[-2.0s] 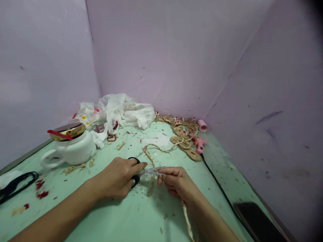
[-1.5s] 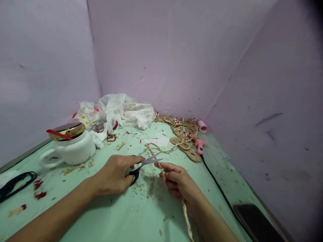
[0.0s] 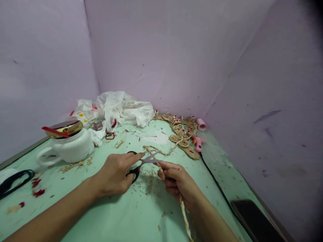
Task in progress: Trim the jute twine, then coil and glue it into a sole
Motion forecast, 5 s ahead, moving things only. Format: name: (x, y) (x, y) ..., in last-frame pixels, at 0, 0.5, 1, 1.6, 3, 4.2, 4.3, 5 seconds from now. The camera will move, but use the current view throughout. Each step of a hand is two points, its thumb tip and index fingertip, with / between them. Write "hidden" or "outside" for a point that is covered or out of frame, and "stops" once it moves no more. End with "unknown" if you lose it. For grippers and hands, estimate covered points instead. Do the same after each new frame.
black-handled scissors: (141, 164) (129, 148) (136, 149) (137, 148) (141, 167) (143, 164) (143, 164) (136, 152)
braided jute twine: (161, 171) (156, 172) (144, 179) (147, 181) (165, 172) (164, 167) (163, 167) (161, 172)
left hand: (130, 173)/(145, 155) (138, 154)/(135, 146) (145, 158)/(141, 148) (147, 158)/(144, 147) (131, 173)/(144, 162) (131, 172)/(144, 158) (131, 171)/(144, 157) (140, 162)/(141, 153)
right hand: (163, 174)/(152, 164) (157, 177)/(150, 171) (146, 190)/(143, 194) (146, 180)/(140, 184) (163, 165)/(159, 154) (162, 167)/(160, 151) (162, 167)/(159, 151) (159, 171)/(156, 152)

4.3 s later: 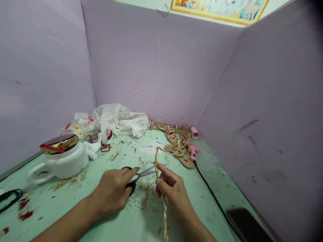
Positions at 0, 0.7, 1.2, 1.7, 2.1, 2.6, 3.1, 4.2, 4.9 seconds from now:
black-handled scissors: (138, 176) (131, 164) (128, 166) (132, 172) (139, 178) (137, 174) (138, 179) (137, 176) (150, 163)
braided jute twine: (158, 179) (156, 184) (144, 193) (136, 197) (142, 196) (155, 192) (157, 190) (157, 188) (150, 186)
left hand: (126, 185)/(139, 169) (135, 175)/(136, 165) (135, 175)/(135, 163) (139, 184)/(139, 168) (148, 194)/(144, 174) (142, 187)/(142, 171) (130, 187)/(141, 171) (127, 184)/(140, 169) (152, 161)/(157, 167)
right hand: (156, 179)/(154, 163) (154, 183)/(151, 164) (145, 204)/(141, 171) (139, 193)/(142, 183) (143, 184)/(148, 182) (151, 179)/(156, 169) (153, 182)/(152, 164) (153, 182)/(150, 165) (148, 190)/(141, 183)

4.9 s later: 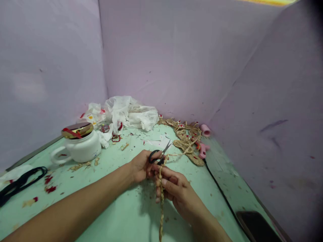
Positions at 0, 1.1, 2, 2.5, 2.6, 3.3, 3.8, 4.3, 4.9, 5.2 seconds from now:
black-handled scissors: (160, 155) (142, 150) (144, 167) (145, 170) (145, 172) (146, 173) (142, 163) (145, 170) (145, 173) (144, 174)
braided jute twine: (160, 176) (165, 179) (165, 182) (167, 179) (166, 180) (165, 181) (164, 173) (162, 174) (161, 175) (160, 176)
left hand: (162, 153)/(166, 159) (145, 158)/(143, 149) (137, 177)/(146, 164) (136, 179)/(147, 164) (137, 180)/(148, 164) (136, 181)/(149, 165) (135, 174)/(146, 157) (135, 179)/(147, 163) (134, 181)/(149, 171) (132, 181)/(149, 172)
right hand: (160, 179)/(152, 173) (161, 171)/(160, 170) (162, 170)/(162, 169) (161, 173)/(159, 169) (161, 174)/(158, 169) (159, 175)/(159, 179) (164, 173)/(159, 166) (161, 176)/(154, 169) (161, 178)/(153, 173) (162, 179)/(154, 174)

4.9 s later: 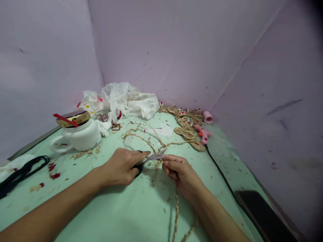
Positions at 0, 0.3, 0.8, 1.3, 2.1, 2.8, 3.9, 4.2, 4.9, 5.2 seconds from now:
black-handled scissors: (146, 159) (145, 160) (139, 145) (135, 142) (144, 150) (148, 157) (125, 129) (127, 128) (129, 129) (137, 132)
braided jute twine: (162, 161) (162, 161) (162, 163) (151, 165) (163, 158) (162, 158) (151, 165) (149, 168) (152, 163) (149, 167)
left hand: (135, 167)/(150, 158) (134, 167)/(150, 159) (144, 156)/(144, 146) (145, 145)/(140, 141) (145, 160)/(148, 151) (140, 165)/(151, 150) (136, 134)/(129, 127) (138, 132)/(132, 125) (141, 134)/(133, 126) (143, 140)/(140, 134)
right hand: (162, 163)/(154, 159) (163, 164)/(155, 160) (164, 168)/(160, 163) (151, 166)/(149, 167) (163, 157)/(160, 153) (163, 159)/(158, 154) (154, 172)/(151, 170) (151, 187)/(152, 187) (149, 168)/(151, 165) (150, 171)/(146, 167)

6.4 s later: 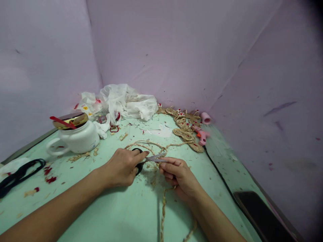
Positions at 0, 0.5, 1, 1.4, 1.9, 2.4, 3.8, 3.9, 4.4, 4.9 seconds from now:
black-handled scissors: (145, 160) (141, 148) (142, 152) (144, 156) (143, 153) (143, 153) (140, 149) stops
braided jute twine: (161, 163) (162, 158) (164, 164) (168, 159) (169, 155) (169, 155) (170, 154) (170, 154) (170, 155) (170, 151)
left hand: (133, 167)/(149, 156) (136, 159)/(146, 148) (134, 161)/(145, 147) (134, 162)/(145, 149) (133, 158)/(143, 148) (133, 158)/(144, 147) (132, 155)/(142, 141) (132, 155)/(142, 142) stops
right hand: (159, 165)/(155, 161) (163, 161)/(159, 156) (162, 162)/(160, 161) (167, 155)/(168, 154) (166, 155)/(168, 154) (166, 155)/(168, 154) (169, 154)/(166, 148) stops

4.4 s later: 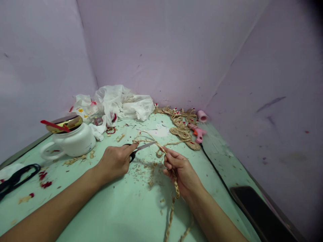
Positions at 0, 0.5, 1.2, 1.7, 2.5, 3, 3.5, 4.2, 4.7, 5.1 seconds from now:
black-handled scissors: (136, 149) (137, 151) (134, 144) (132, 144) (137, 150) (124, 136) (144, 130) (150, 130) (143, 154) (142, 153)
braided jute twine: (166, 154) (165, 151) (166, 151) (166, 151) (167, 150) (144, 168) (151, 165) (159, 156) (164, 150) (165, 151)
left hand: (129, 156)/(139, 145) (129, 157)/(139, 145) (131, 153)/(136, 145) (137, 153)/(138, 145) (131, 158)/(139, 151) (133, 139)/(129, 133) (148, 141)/(147, 131) (156, 138)/(153, 131) (135, 162)/(143, 149) (134, 159)/(143, 148)
right hand: (164, 154)/(162, 148) (166, 153)/(163, 146) (166, 152)/(164, 148) (166, 153)/(164, 149) (167, 151)/(166, 147) (148, 174)/(147, 172) (156, 165)/(152, 160) (156, 156)/(155, 157) (164, 152)/(162, 152) (164, 152)/(161, 150)

